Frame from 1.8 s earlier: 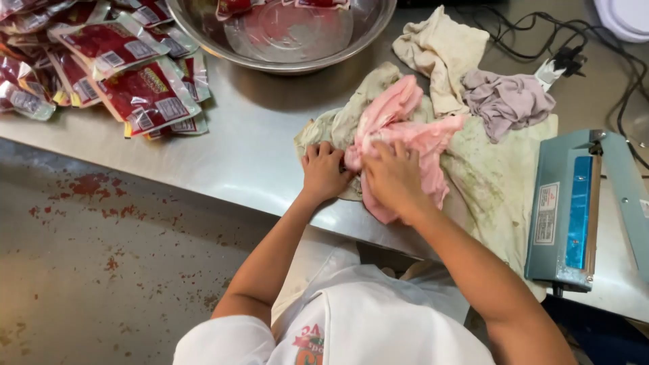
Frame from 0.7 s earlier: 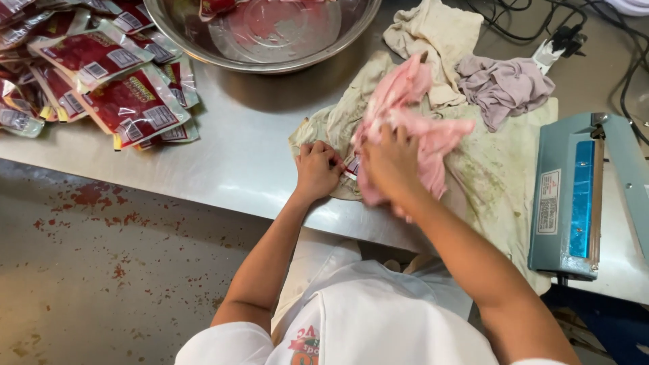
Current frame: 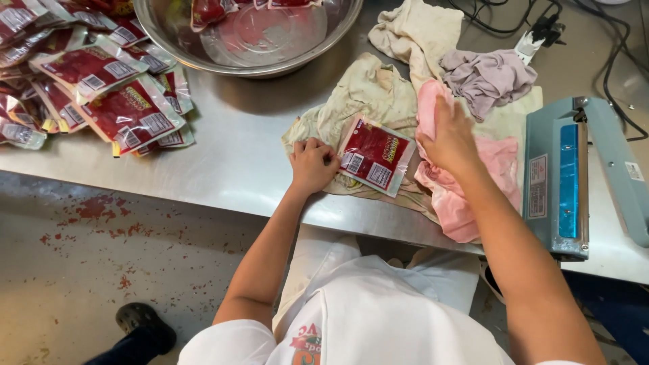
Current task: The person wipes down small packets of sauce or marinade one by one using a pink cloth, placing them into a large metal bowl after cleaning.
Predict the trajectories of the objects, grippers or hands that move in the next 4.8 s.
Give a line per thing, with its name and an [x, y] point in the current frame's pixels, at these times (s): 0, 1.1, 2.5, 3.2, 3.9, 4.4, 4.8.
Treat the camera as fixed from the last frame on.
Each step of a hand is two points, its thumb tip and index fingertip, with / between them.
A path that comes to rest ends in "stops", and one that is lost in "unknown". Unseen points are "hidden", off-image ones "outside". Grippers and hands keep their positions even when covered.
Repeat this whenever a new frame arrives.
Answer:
pink cloth: [469, 174] [477, 188] [478, 199] [486, 193] [473, 194] [476, 190] [487, 186]
red sauce packet: [375, 155] [373, 155] [366, 146] stops
left hand: [337, 160]/[331, 162] [336, 158]/[332, 158] [385, 169]/[382, 174] [386, 178]/[381, 176] [378, 190]/[374, 194] [378, 190]/[376, 190] [379, 187]/[376, 188]
right hand: [417, 138]/[440, 97] [410, 190]/[394, 177] [399, 203]/[395, 180] [410, 162]/[402, 156] [396, 188]/[387, 179] [391, 185]/[381, 175] [414, 159]/[399, 141]

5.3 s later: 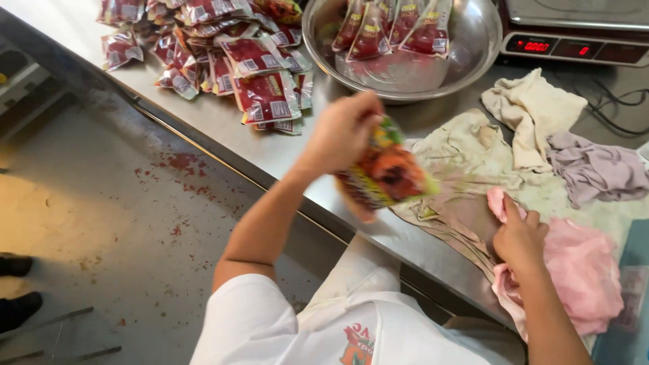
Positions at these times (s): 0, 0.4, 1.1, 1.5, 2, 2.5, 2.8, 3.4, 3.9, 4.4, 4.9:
pink cloth: [570, 269] [566, 273] [593, 291] [602, 297] [591, 293] [588, 292] [592, 293] [599, 291] [596, 299] stops
red sauce packet: [383, 170] [247, 54] [236, 48] stops
red sauce packet: [369, 36] [369, 36] [369, 36] [369, 36] [369, 36] [373, 28] [373, 33] [475, 151] [486, 227] [493, 245] [473, 228]
left hand: [373, 119]/[375, 120] [288, 42]/[293, 31] [444, 244]/[453, 224] [442, 226]/[447, 214] [434, 143]/[441, 131] [384, 9]/[383, 5] [371, 24]/[378, 24] [490, 126]/[486, 123] [480, 230]/[486, 231] [518, 236]/[526, 230] [511, 161]/[503, 160]
right hand: [513, 229]/[507, 196] [510, 229]/[505, 201] [528, 244]/[521, 224] [536, 248]/[530, 226] [523, 254]/[522, 230] [528, 249]/[526, 225] [528, 250]/[527, 226] [512, 214]/[522, 197] [503, 226]/[506, 226] [509, 243]/[513, 245] [511, 248]/[514, 250]

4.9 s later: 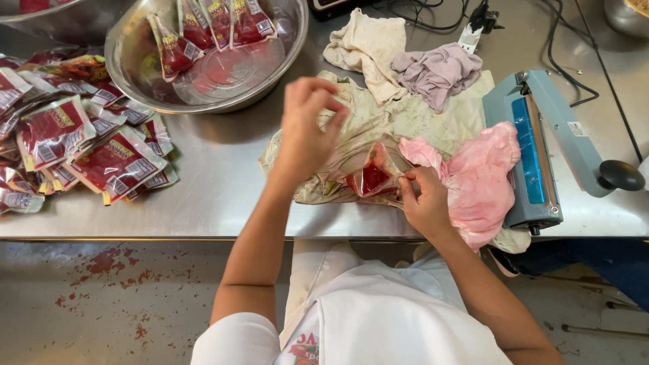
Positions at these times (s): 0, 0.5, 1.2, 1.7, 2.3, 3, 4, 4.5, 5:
pink cloth: [477, 182] [477, 182] [477, 182] [477, 182] [477, 182] [461, 186] [390, 198] [397, 200] [389, 197]
red sauce packet: [373, 175] [374, 174] [376, 172] [376, 166] [377, 169] [373, 164] [350, 177] [358, 174] [358, 174]
stained pale green cloth: [365, 137] [366, 139] [363, 138] [349, 134] stops
left hand: [346, 111]/[338, 115] [301, 133]/[287, 125] [285, 124]/[272, 120] [351, 151]/[356, 150] [343, 154]/[348, 159] [338, 152]/[343, 153] [343, 159]/[343, 162] [351, 158]/[352, 159] [354, 159]/[351, 156]
right hand: [401, 178]/[404, 178] [403, 177]/[405, 177] [405, 174]/[406, 176] [417, 164]/[416, 166] [418, 162]/[416, 165] [424, 165]/[445, 126] [350, 180]/[344, 143] [359, 176]/[378, 154] [367, 180]/[359, 128]

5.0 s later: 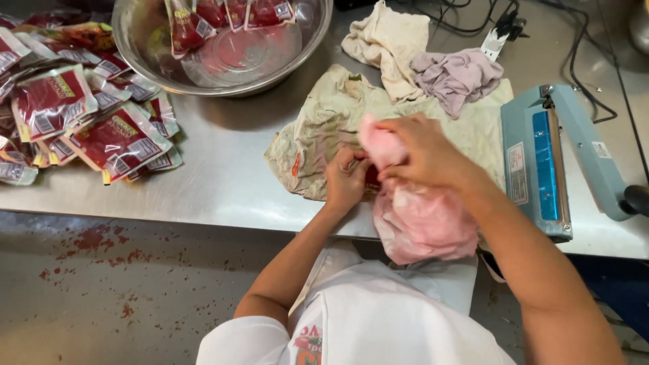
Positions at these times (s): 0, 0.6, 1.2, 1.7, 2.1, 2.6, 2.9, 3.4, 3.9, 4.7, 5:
pink cloth: [420, 208] [429, 216] [444, 138] stops
red sauce packet: [372, 174] [379, 174] [384, 168] [450, 135] [550, 259] [531, 191] [525, 205] [523, 160] [517, 162] stops
blue heat sealer with lever: [547, 164] [547, 164] [547, 164] [547, 164] [547, 164] [547, 164] [547, 164] [547, 164] [556, 156] [551, 151] [549, 153]
left hand: [369, 159]/[366, 156] [359, 163]/[357, 161] [357, 159]/[356, 159] [408, 171]/[420, 142] [517, 270]/[514, 248] [519, 197]/[509, 197] [520, 194]/[506, 192] [509, 156]/[497, 161] [501, 166]/[497, 167] [505, 164]/[499, 161] [501, 163]/[496, 160]
right hand: [384, 183]/[381, 128] [408, 178]/[413, 156] [398, 153]/[392, 134] [500, 136]/[506, 152] [594, 264]/[588, 276] [570, 187]/[569, 192] [569, 206]/[576, 203] [558, 158]/[558, 151] [606, 180]/[614, 159] [586, 206]/[581, 194] [583, 208]/[578, 198]

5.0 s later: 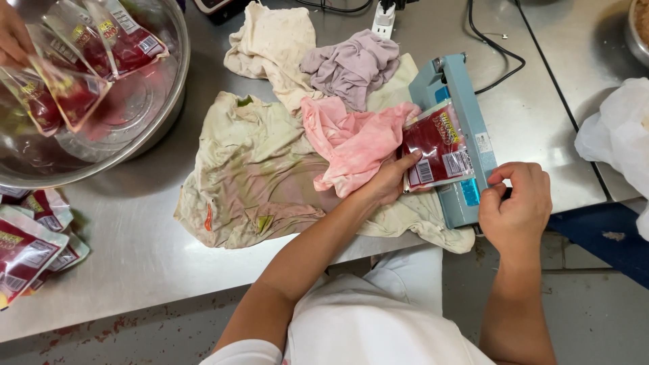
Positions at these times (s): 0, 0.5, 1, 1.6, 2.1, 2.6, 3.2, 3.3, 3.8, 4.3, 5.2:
pink cloth: [353, 140] [353, 140] [353, 140] [353, 140] [353, 140] [353, 140] [308, 165] [314, 158] [317, 151] [317, 155] [369, 150]
red sauce packet: [436, 148] [439, 148] [437, 150] [439, 149] [442, 186] [292, 201] [261, 189] [266, 204] [273, 203] [275, 203] [289, 191]
left hand: [421, 153]/[420, 147] [423, 156]/[419, 149] [424, 155]/[420, 150] [426, 154]/[422, 146] [425, 186]/[426, 178] [277, 203]/[258, 173] [253, 214]/[249, 214] stops
right hand: [503, 191]/[495, 183] [525, 176]/[511, 166] [505, 194]/[494, 195] [508, 194]/[497, 194] [538, 166]/[525, 154] [354, 211]/[333, 191] [250, 217]/[246, 199] [260, 187]/[258, 171] [276, 183]/[269, 173] [293, 196]/[276, 182] [338, 177]/[325, 160]

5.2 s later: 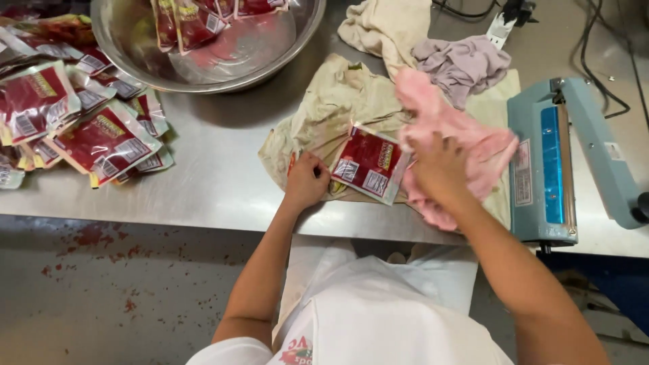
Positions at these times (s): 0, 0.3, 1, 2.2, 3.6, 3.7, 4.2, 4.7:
pink cloth: [454, 147] [467, 148] [467, 151] [450, 171] [448, 177] [448, 176] [456, 172] [456, 172]
left hand: [328, 171]/[324, 171] [361, 181]/[366, 167] [383, 186]/[383, 180] [387, 178]/[380, 183] [378, 205]/[376, 207] stops
right hand: [419, 163]/[411, 144] [440, 171]/[419, 152] [422, 176]/[417, 151] [404, 202]/[392, 192] [399, 203]/[388, 192] [400, 205]/[388, 193] [413, 168]/[404, 157] [413, 167]/[405, 157]

